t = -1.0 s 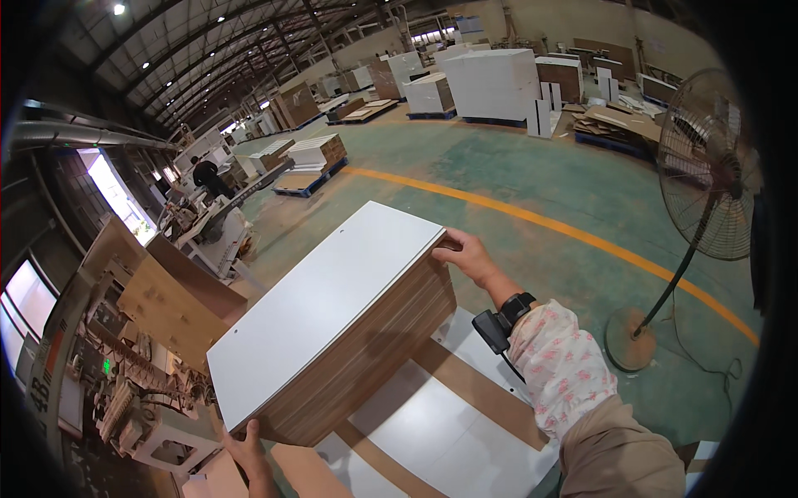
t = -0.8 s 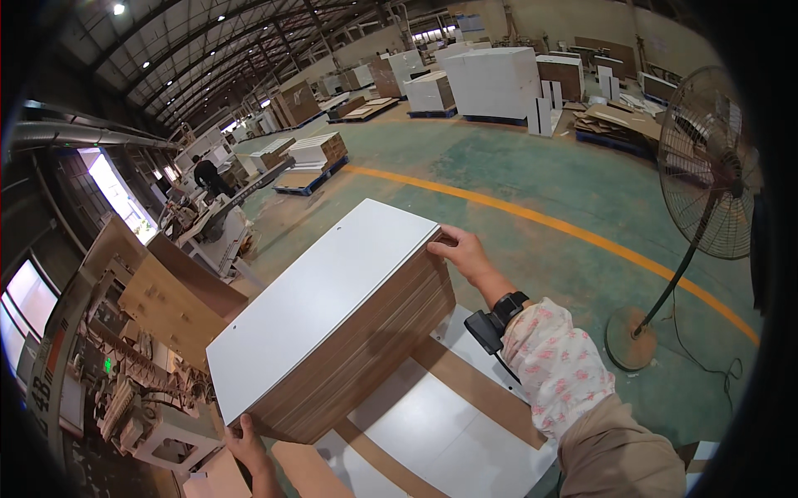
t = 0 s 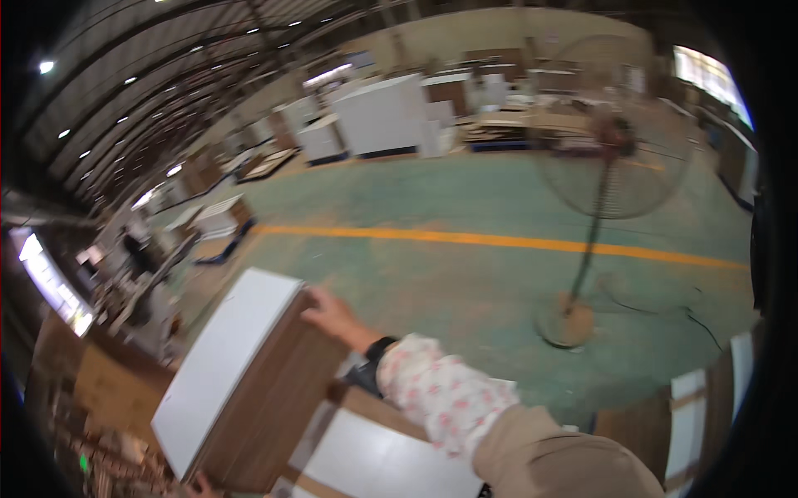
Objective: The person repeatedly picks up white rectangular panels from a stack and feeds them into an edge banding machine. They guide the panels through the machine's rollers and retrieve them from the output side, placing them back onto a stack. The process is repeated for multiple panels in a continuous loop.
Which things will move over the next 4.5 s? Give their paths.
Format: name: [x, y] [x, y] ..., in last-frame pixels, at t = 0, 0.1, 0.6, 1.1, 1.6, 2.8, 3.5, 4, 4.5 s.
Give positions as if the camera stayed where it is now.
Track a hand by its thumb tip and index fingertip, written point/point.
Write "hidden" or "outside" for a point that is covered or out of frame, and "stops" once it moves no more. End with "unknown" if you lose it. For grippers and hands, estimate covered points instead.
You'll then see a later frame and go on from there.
left hand: [197, 474]/[187, 472] [195, 470]/[189, 467] outside [591, 378]/[591, 377] [553, 259]/[558, 263] [451, 155]/[454, 157] [580, 129]/[584, 135] [627, 137]/[630, 145] [623, 134]/[626, 137]
right hand: [303, 316]/[309, 292] [326, 327]/[335, 298] [634, 409]/[630, 413] [653, 338]/[645, 338] [659, 323]/[659, 320] [565, 268]/[563, 273] [497, 319]/[493, 333] [406, 235]/[400, 248] [407, 189]/[401, 200]

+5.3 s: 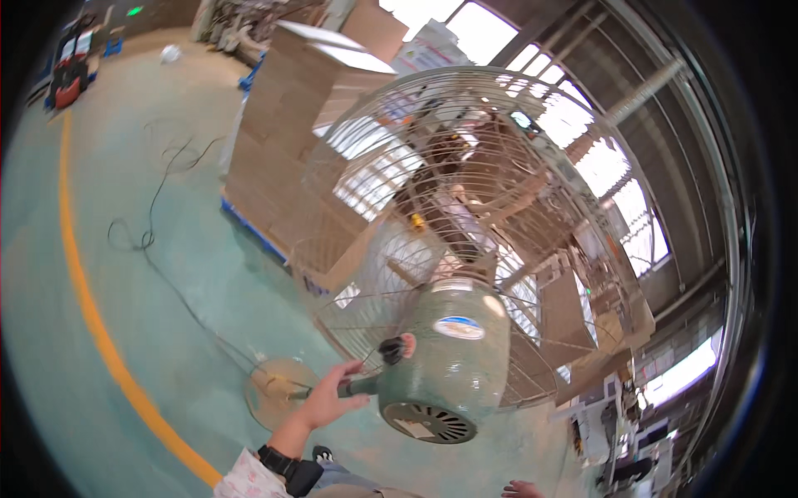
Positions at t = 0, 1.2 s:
left hand: [364, 392]/[356, 359] [379, 479]/[372, 480]
right hand: [515, 481]/[507, 481] outside

